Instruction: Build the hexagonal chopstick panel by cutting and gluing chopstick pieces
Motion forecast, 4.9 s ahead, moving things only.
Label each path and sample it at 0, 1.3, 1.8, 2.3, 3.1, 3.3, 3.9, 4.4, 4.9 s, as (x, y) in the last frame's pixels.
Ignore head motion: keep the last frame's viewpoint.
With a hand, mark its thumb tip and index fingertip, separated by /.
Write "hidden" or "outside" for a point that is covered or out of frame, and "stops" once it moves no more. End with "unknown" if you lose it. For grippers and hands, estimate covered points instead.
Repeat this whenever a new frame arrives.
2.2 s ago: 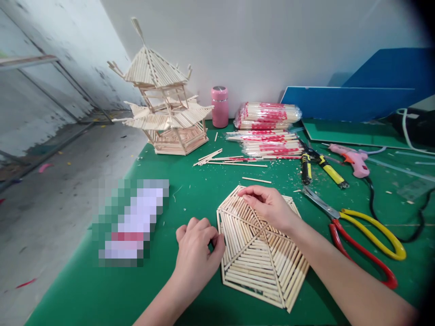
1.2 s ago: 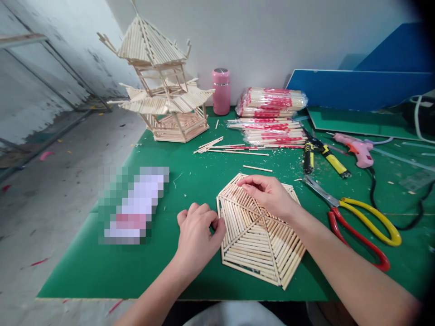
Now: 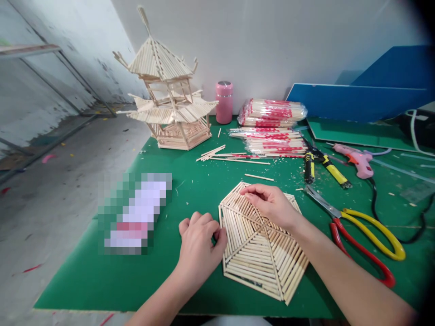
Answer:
right hand: (247, 196)/(241, 196) (319, 197)/(316, 194) (317, 197)/(310, 210) (296, 196)/(300, 182) (335, 209)/(341, 200) (348, 222)/(348, 215) (345, 231)/(343, 226) (328, 227)/(327, 218) (241, 274)/(238, 252)

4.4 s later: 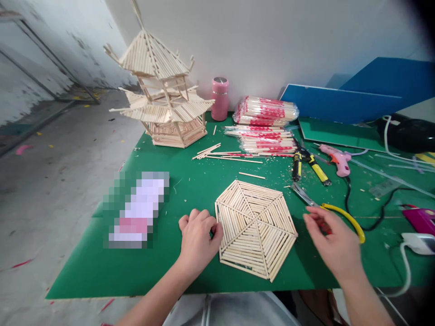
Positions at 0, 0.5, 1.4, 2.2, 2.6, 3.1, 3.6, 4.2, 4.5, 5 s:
short cut chopstick piece: (218, 231) (218, 230) (218, 231) (217, 231) (217, 229) (211, 223) (218, 183) stops
left hand: (216, 223)/(212, 237) (217, 222)/(213, 237) (218, 223)/(213, 238) (216, 222)/(213, 237) (216, 221)/(212, 236) (210, 214)/(206, 228) (220, 181)/(214, 188) (221, 178)/(216, 180) (219, 160)/(216, 164) (216, 159)/(217, 163)
right hand: (307, 220)/(307, 212) (234, 261)/(232, 243) (233, 261)/(231, 246) (232, 259)/(233, 245) (311, 211)/(313, 203) (311, 215)/(313, 208) (299, 209)/(299, 201) (291, 203)/(288, 195) stops

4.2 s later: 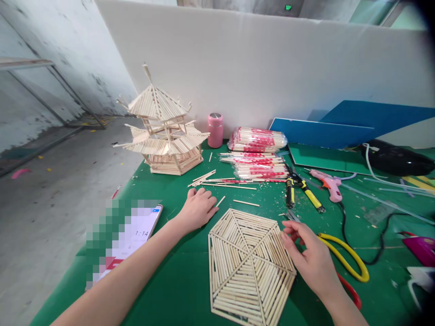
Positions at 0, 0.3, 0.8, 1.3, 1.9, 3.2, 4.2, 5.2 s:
long wooden chopstick: (229, 187) (229, 187) (227, 187) (212, 201) (223, 245) (192, 287) (201, 277) (200, 277)
left hand: (217, 207)/(211, 209) (215, 188)/(212, 192) (211, 187)/(212, 191) (201, 215)/(199, 221) (212, 255)/(214, 249) (201, 265)/(201, 275) (209, 250)/(211, 256) (206, 250)/(210, 249)
right hand: (286, 236)/(283, 227) (284, 239)/(281, 230) (283, 236)/(281, 227) (275, 229)/(271, 215) (256, 214)/(250, 217) (252, 321)/(247, 269) (245, 322)/(238, 266) (261, 237)/(264, 219)

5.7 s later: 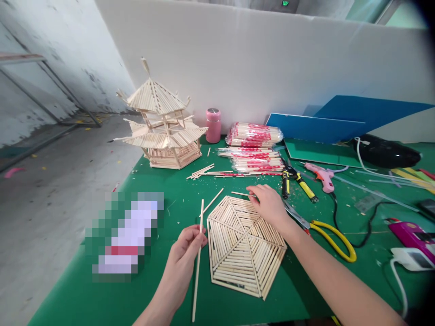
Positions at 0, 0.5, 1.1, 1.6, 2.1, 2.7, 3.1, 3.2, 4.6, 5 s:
long wooden chopstick: (198, 257) (197, 258) (198, 257) (199, 260) (202, 257) (222, 272) (236, 284) (250, 284) (251, 279) (252, 279)
left hand: (203, 235)/(206, 244) (203, 234)/(206, 235) (203, 235)/(206, 233) (203, 236)/(207, 236) (205, 232)/(207, 239) (218, 251)/(219, 255) (235, 290)/(239, 294) (222, 295)/(225, 291) (215, 273)/(220, 274) (215, 273)/(220, 274)
right hand: (252, 197)/(247, 192) (259, 186)/(253, 180) (327, 240)/(321, 232) (321, 235)/(318, 224) (277, 252)/(281, 228) (253, 290)/(246, 263) (259, 302)/(244, 292) (271, 291)/(256, 281) (274, 286)/(261, 279) (271, 285)/(262, 281)

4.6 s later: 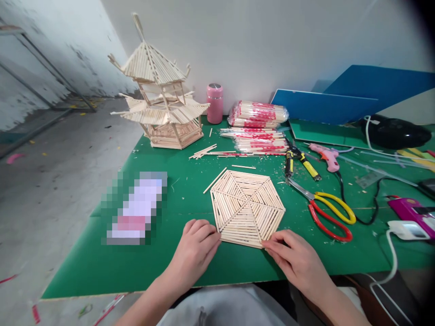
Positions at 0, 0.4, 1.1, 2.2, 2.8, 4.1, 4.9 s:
right hand: (274, 250)/(262, 245) (271, 250)/(263, 247) (268, 249)/(262, 249) (267, 249)/(261, 249) (268, 249)/(261, 249) (274, 252)/(270, 249) (273, 251)/(268, 252)

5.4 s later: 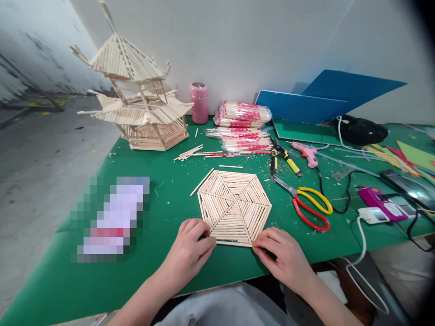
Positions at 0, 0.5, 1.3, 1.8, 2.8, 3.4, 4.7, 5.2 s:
left hand: (211, 241)/(216, 247) (212, 240)/(216, 247) (211, 242)/(215, 248) (207, 241)/(212, 242) (248, 248)/(247, 252) (249, 244)/(247, 252) stops
right hand: (259, 248)/(254, 250) (260, 247)/(253, 249) (259, 247)/(255, 250) (260, 248)/(255, 252) (260, 247)/(255, 252) (259, 247)/(259, 251) (264, 246)/(261, 251) (265, 246)/(263, 253)

